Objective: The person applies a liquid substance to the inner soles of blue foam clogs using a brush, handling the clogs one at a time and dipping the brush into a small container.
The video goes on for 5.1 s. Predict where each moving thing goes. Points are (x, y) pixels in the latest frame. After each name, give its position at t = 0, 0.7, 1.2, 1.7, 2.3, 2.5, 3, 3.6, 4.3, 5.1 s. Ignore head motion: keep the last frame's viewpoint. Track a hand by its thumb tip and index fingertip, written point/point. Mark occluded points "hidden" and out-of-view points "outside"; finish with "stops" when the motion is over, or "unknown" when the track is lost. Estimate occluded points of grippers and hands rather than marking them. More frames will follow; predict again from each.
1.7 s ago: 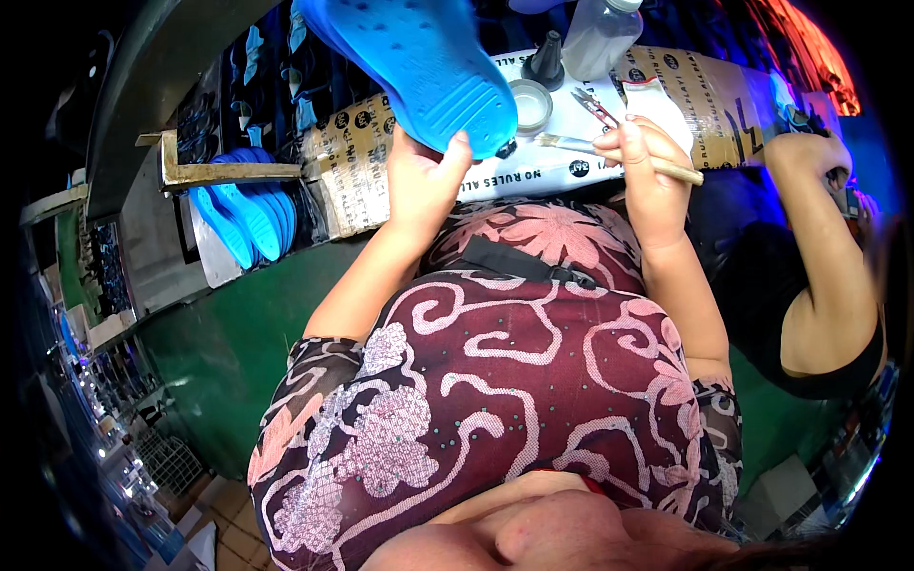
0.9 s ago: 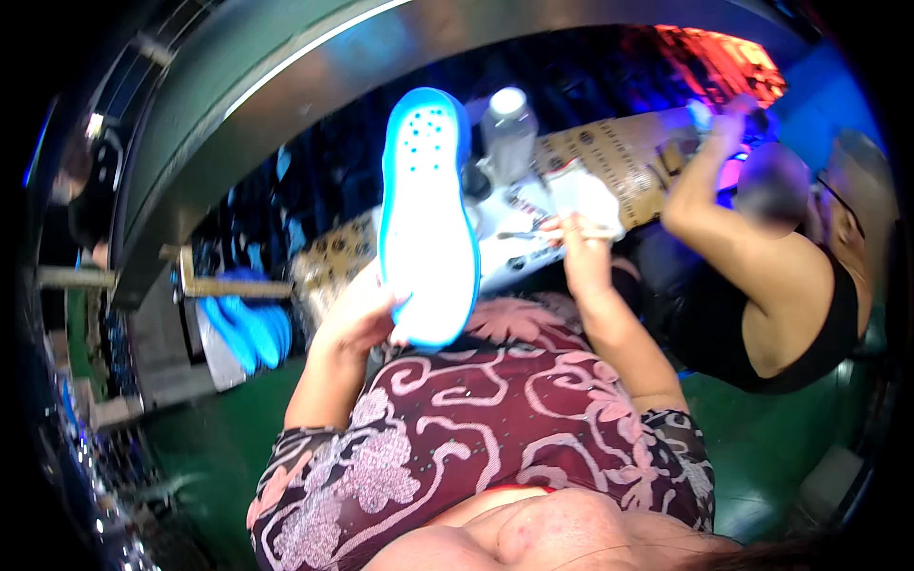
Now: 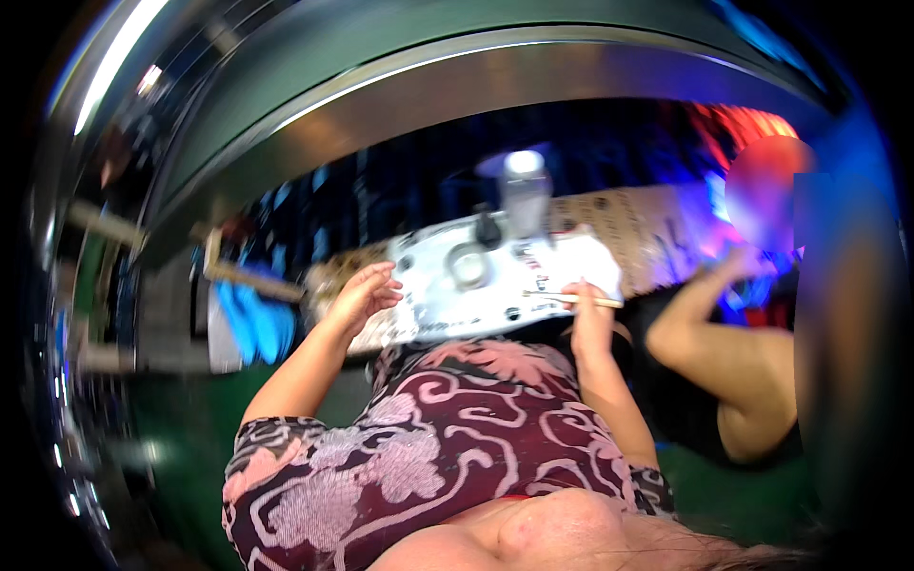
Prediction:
wooden-handled brush: (571, 298) (525, 290) (513, 289) (519, 295) (500, 263) (503, 259) (500, 283) (476, 312) (464, 315) (482, 307)
stack of blue clog soles: (267, 317) (269, 303) (300, 355) (370, 295) (330, 269) stops
blue foam clog sole: hidden hidden hidden hidden (348, 313) (324, 299) (349, 240) (353, 249) (357, 262) (379, 287)
left hand: (386, 273)/(395, 268) (280, 338)/(283, 336) (315, 402)/(313, 380) (374, 348)/(374, 332) (331, 352)/(347, 333) (336, 351)/(345, 322) (400, 288)/(386, 263) (409, 299)/(393, 272) (412, 299)/(405, 273) (421, 296)/(416, 268)
right hand: (583, 281)/(566, 292) (535, 267)/(522, 281) (520, 267)/(510, 282) (524, 273)/(514, 286) (483, 257)/(489, 256) (493, 251)/(494, 255) (513, 262)/(498, 275) (463, 299)/(469, 307) (452, 304)/(460, 309) (455, 293)/(463, 303)

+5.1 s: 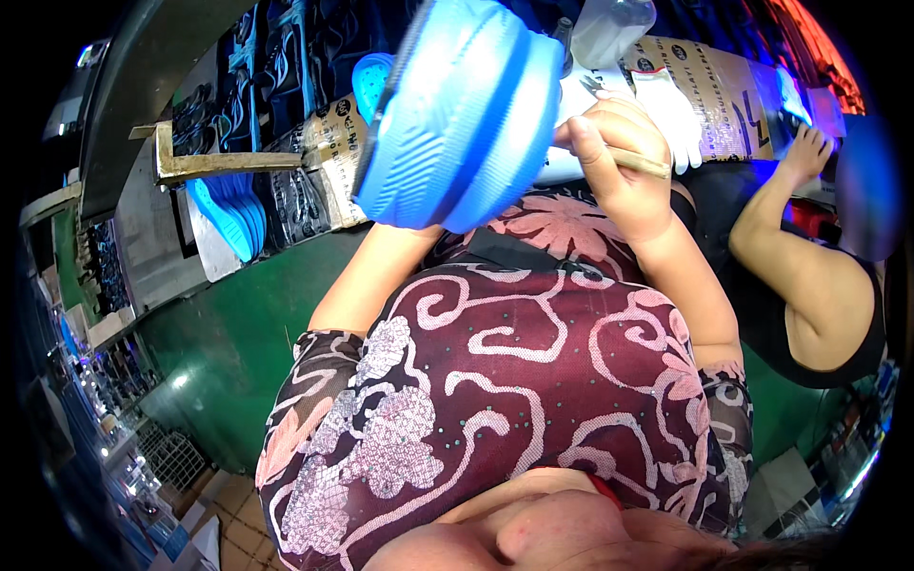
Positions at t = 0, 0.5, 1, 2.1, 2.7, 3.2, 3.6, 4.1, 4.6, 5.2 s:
wooden-handled brush: (607, 153) (616, 153) (672, 145) (647, 141) (626, 129) (580, 119) (586, 127) (583, 132) (558, 101) (549, 88)
stack of blue clog soles: (228, 214) (228, 214) (228, 214) (228, 214) (228, 214) (224, 209) (239, 227) (297, 202) (300, 167) (300, 167)
blue foam clog sole: (460, 117) (420, 61) (478, 98) hidden hidden hidden hidden hidden hidden hidden
left hand: (488, 134)/(482, 93) (474, 129)/(442, 89) (471, 126)/(482, 120) unknown
right hand: (567, 128)/(572, 143) (608, 128)/(605, 140) (706, 121)/(673, 129) (668, 125)/(640, 134) (656, 109)/(633, 121) (607, 90)/(585, 108) (611, 99)/(589, 117) (605, 105)/(585, 122) (557, 87)/(548, 95) (533, 80)/(535, 87)

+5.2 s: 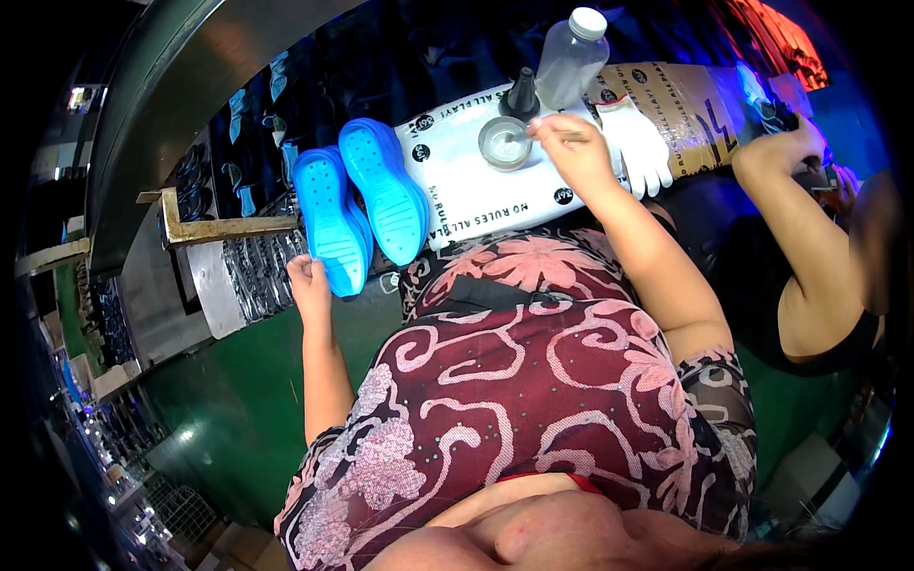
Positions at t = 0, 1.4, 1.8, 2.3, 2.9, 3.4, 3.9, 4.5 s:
wooden-handled brush: (550, 134) (574, 197) (565, 203) (596, 222) (588, 203) (634, 178) (629, 182) (649, 185)
blue foam clog sole: hidden (409, 114) (422, 127) (472, 177) (417, 132) (454, 147) (469, 142) hidden
left hand: (317, 263)/(313, 259) (458, 195)/(447, 175) (461, 200)/(452, 185) (485, 198)/(479, 161) (456, 188)/(446, 161) (461, 194)/(460, 179) (456, 183)/(461, 180) unknown
right hand: (536, 128)/(537, 134) (566, 179)/(562, 191) (556, 187)/(553, 196) (547, 198)/(556, 210) (579, 182)/(579, 193) (651, 155)/(622, 167) (643, 159)/(619, 172) (663, 166)/(641, 177)

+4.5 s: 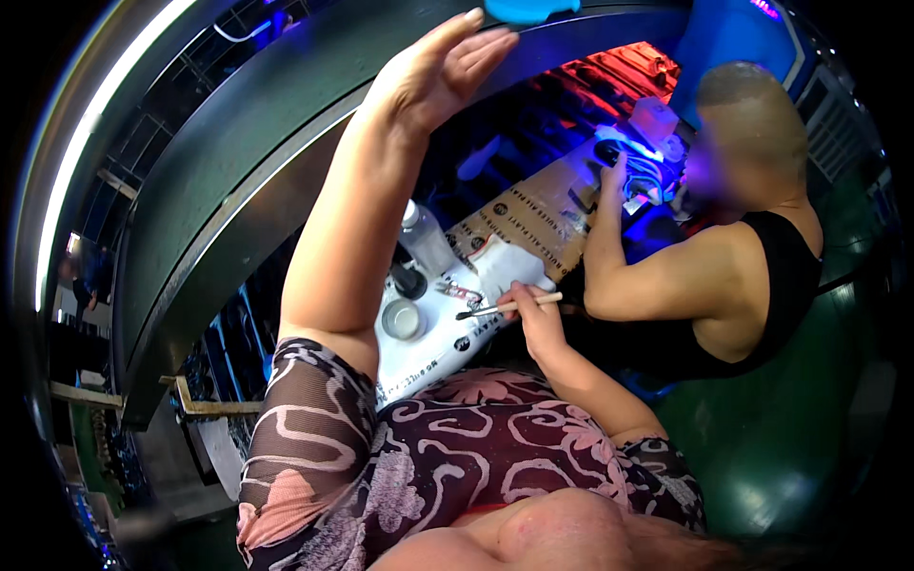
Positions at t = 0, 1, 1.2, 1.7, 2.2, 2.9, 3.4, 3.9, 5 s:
wooden-handled brush: (510, 305) (477, 325) (470, 327) (478, 327) (480, 326) (477, 329) (473, 308) (435, 313) (420, 307)
left hand: (477, 25)/(493, 34) outside/(359, 544) outside/(365, 549) outside/(411, 544) (407, 535)/(431, 512) (281, 530)/(328, 522) (312, 406)/(304, 387) (335, 428)/(349, 395) (328, 398)/(318, 394)
right hand: (514, 284)/(502, 302) (481, 302)/(473, 319) (475, 304)/(468, 321) (482, 303)/(474, 322) (483, 304)/(473, 325) (480, 307)/(471, 325) (471, 286)/(465, 304) (427, 299)/(426, 312) (410, 307)/(414, 306)

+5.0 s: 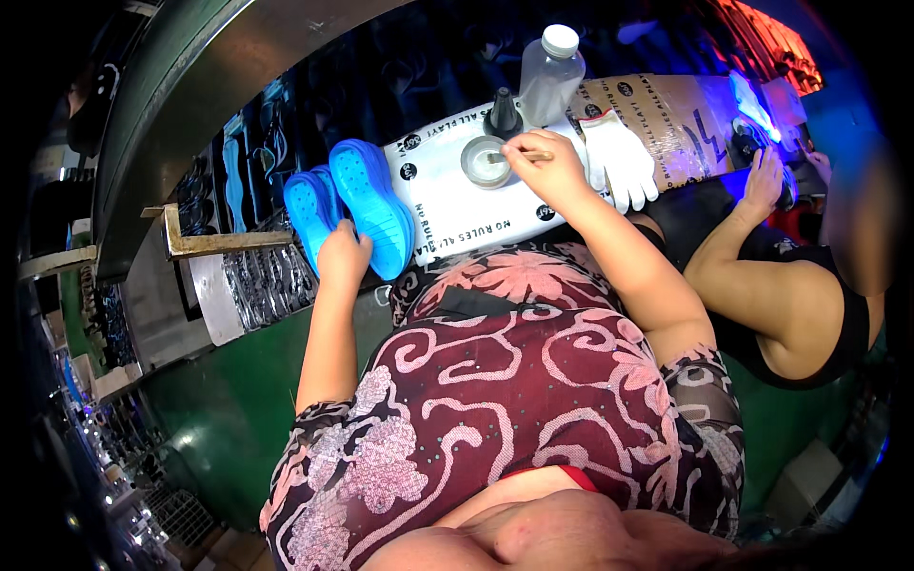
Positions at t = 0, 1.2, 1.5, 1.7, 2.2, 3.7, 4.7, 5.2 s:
wooden-handled brush: (521, 156) (553, 208) (542, 213) (552, 211) (537, 220) (634, 213) (604, 208) (599, 213)
left hand: (361, 237)/(348, 230) (440, 195)/(410, 162) (447, 201)/(417, 165) (446, 199)/(418, 165) (445, 203)/(418, 171) (773, 5)/outside (442, 274)/(444, 249) unknown
right hand: (510, 151)/(513, 152) (553, 186)/(538, 201) (534, 200)/(534, 211) (538, 198)/(538, 208) (530, 206)/(528, 214) (649, 196)/(622, 204) (613, 188)/(591, 197) (611, 194)/(589, 203)

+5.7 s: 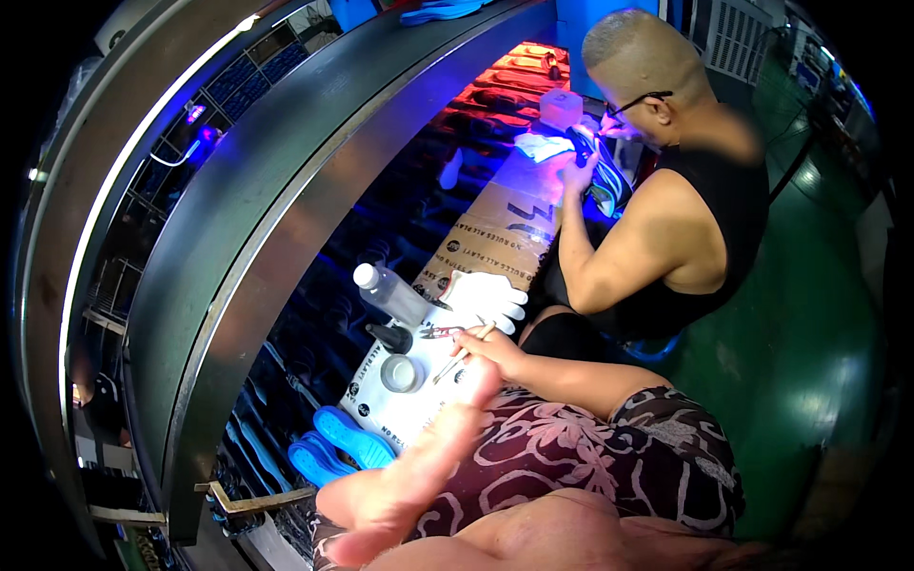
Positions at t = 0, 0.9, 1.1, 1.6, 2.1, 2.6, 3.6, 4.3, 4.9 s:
wooden-handled brush: (464, 353) (491, 336) (488, 340) (483, 350) (477, 359) (481, 347) (413, 351) (426, 344) (415, 391)
blue foam clog sole: hidden hidden hidden hidden hidden hidden (334, 467) (312, 399) (325, 383)
left hand: (385, 446)/(443, 380) (249, 454)/(324, 321) (268, 503)/(313, 364) (314, 431)/(346, 361) (449, 522)/(458, 493) (416, 512)/(414, 509) (342, 487)/(345, 480) (360, 424)/(340, 416) (375, 417)/(349, 404)
right hand: (460, 335)/(456, 352) (473, 333)/(469, 350) (483, 327)/(481, 345) (480, 330)/(479, 348) (477, 336)/(473, 355) (476, 326)/(474, 343) (402, 350)/(410, 351) (418, 329)/(417, 347) (403, 385)/(412, 391)

